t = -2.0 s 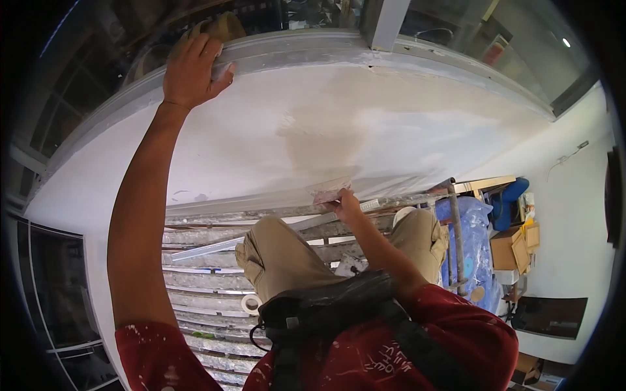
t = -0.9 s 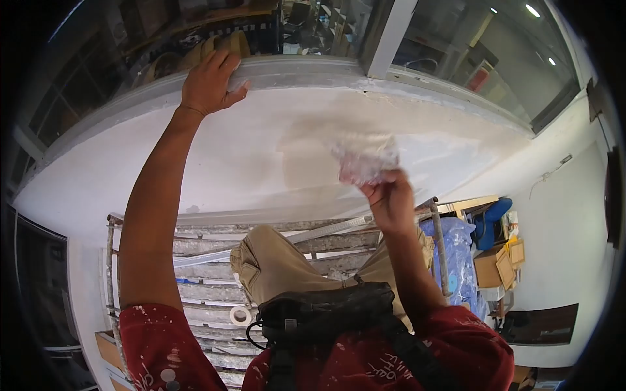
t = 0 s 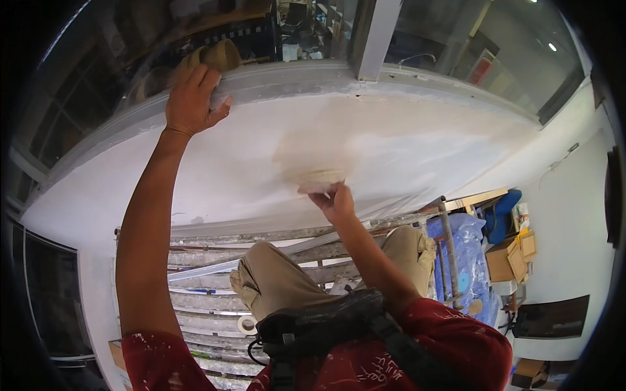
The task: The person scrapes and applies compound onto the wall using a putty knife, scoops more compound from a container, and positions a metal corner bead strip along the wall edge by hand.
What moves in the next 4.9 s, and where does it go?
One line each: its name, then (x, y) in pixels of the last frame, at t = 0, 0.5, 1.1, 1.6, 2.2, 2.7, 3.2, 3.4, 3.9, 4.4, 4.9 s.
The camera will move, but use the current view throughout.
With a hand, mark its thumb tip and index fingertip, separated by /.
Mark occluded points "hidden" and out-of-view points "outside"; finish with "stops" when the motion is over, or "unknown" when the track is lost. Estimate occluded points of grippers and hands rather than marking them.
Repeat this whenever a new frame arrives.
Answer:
red plastic scraper smeared with compound: (320, 182) (367, 182) (322, 99) (337, 203) (309, 196) (305, 119) (343, 191) (314, 166) (357, 176) (378, 126) (264, 221)
right hand: (329, 185)/(323, 176) (386, 195)/(374, 186) (359, 96)/(342, 92) (342, 203)/(335, 198) (317, 192)/(314, 187) (341, 117)/(330, 101) (363, 195)/(352, 192) (342, 163)/(334, 164) (403, 181)/(387, 172) (354, 143)/(385, 124) (269, 218)/(262, 219)

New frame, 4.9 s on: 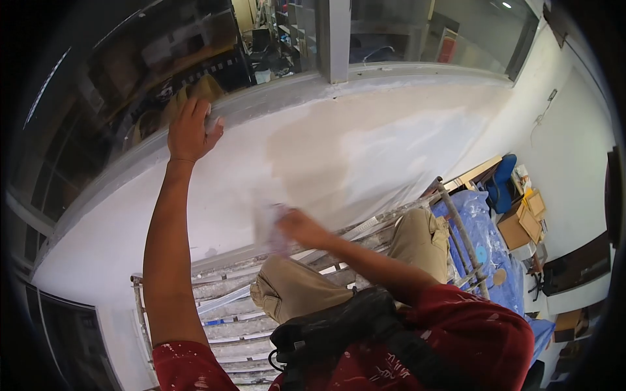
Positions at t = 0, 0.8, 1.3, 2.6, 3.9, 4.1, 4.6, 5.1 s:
red plastic scraper smeared with compound: (276, 227) (352, 129) (410, 145) (320, 143) (318, 220) (327, 202) (320, 227) (317, 201)
right hand: (280, 222)/(273, 226) (345, 151)/(348, 129) (400, 160)/(414, 144) (311, 169)/(308, 142) (322, 213)/(318, 211) (336, 199)/(330, 198) (323, 222)/(319, 223) (326, 204)/(320, 199)

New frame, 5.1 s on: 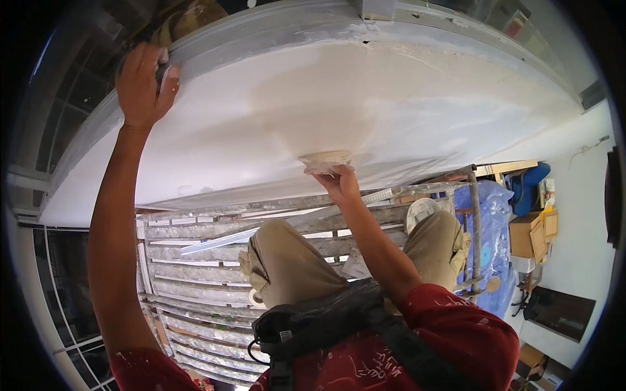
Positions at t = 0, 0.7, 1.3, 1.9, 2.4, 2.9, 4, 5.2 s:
red plastic scraper smeared with compound: (326, 162) (343, 184) (328, 174) (340, 186) (338, 189) (330, 158) (388, 136) (350, 104)
right hand: (335, 169)/(330, 159) (351, 187)/(345, 178) (332, 174)/(328, 167) (347, 183)/(339, 176) (349, 186)/(341, 180) (341, 165)/(336, 155) (435, 157)/(414, 139) (437, 179)/(405, 110)

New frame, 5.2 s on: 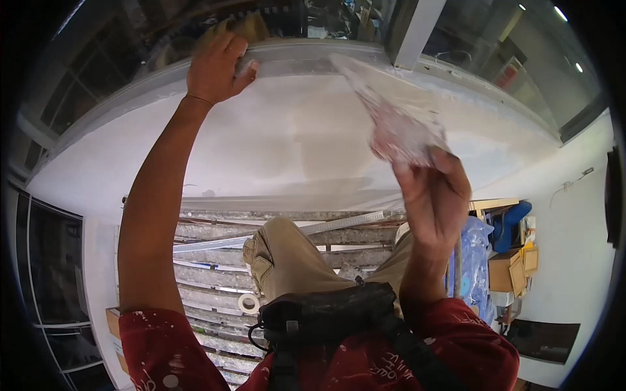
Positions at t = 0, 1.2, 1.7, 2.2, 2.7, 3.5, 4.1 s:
red plastic scraper smeared with compound: (396, 115) (371, 124) (321, 202) (329, 148) (388, 179) (333, 179) (345, 204)
right hand: (438, 156)/(423, 122) (418, 144)/(393, 126) (329, 202)/(326, 199) (343, 152)/(339, 142) (406, 194)/(395, 182) (329, 177)/(332, 172) (348, 205)/(347, 201)

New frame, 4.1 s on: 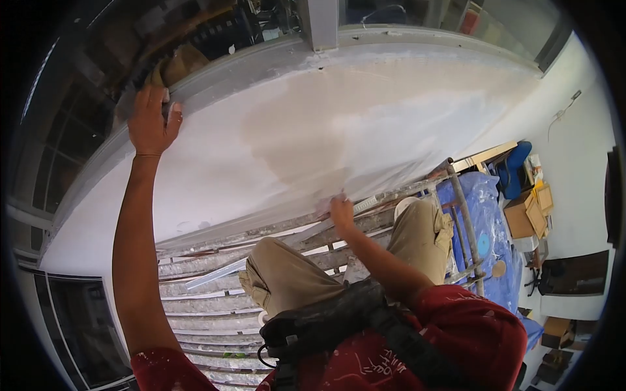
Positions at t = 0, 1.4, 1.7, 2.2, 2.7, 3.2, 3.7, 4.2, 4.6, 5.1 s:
red plastic scraper smeared with compound: (331, 200) (421, 132) (442, 99) (296, 156) (396, 152) (413, 148) (436, 158) (409, 178) (391, 207) (379, 193)
metal putty knife: hidden hidden hidden hidden hidden hidden hidden hidden (439, 232) (419, 224)
left hand: (176, 102)/(166, 94) (177, 102)/(165, 97) (177, 102)/(164, 97) (178, 103)/(166, 98) (176, 101)/(165, 94) (175, 101)/(165, 87) (168, 101)/(161, 95) (402, 224)/(393, 230) (397, 221)/(399, 222) (383, 205)/(386, 208)
right hand: (333, 201)/(332, 197) (423, 141)/(419, 135) (428, 109)/(446, 99) (308, 182)/(309, 149) (414, 157)/(405, 148) (426, 160)/(417, 152) (445, 174)/(440, 171) (427, 189)/(424, 186) (404, 221)/(400, 223) (424, 234)/(432, 228)

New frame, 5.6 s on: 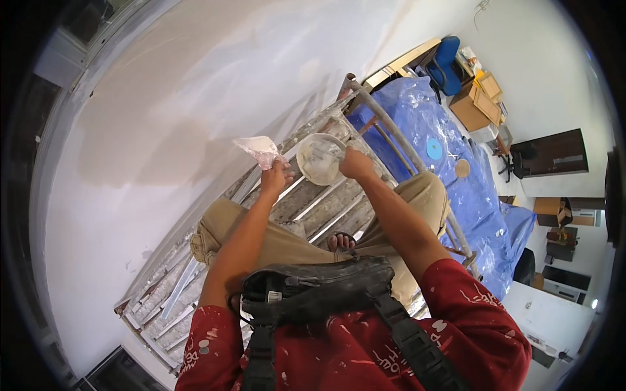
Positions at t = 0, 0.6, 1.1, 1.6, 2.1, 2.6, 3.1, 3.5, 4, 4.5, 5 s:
red plastic scraper smeared with compound: (261, 152) (274, 141) (280, 132) (254, 114) (246, 113) (224, 104) (178, 124) (181, 154) (206, 162) (196, 102) (238, 109)
round plastic tub of compound: (322, 159) (323, 157) (312, 162) (299, 157) (283, 152) (269, 143) (252, 107) (246, 125) (269, 133) (278, 154) (268, 174)
metal putty knife: (334, 158) (337, 163) (328, 170) (311, 149) (298, 121) (306, 170) (314, 130) (303, 155) (316, 187) (332, 192) (283, 133)
left hand: (277, 160)/(285, 163) (288, 148)/(285, 152) (286, 148)/(283, 151) (260, 138)/(262, 131) (244, 126)/(248, 114) (224, 126)/(229, 117) (193, 145)/(196, 126) (194, 173)/(203, 151) (212, 182)/(213, 154) (206, 134)/(219, 103) (226, 133)/(235, 107)
right hand: (343, 164)/(351, 155) (341, 174)/(351, 168) (335, 182)/(344, 172) (347, 150)/(335, 132) (337, 127)/(332, 109) (345, 178)/(355, 168) (309, 156)/(316, 151) (312, 173)/(313, 175) (310, 176)/(298, 182) (323, 183)/(322, 181) (349, 133)/(318, 112)

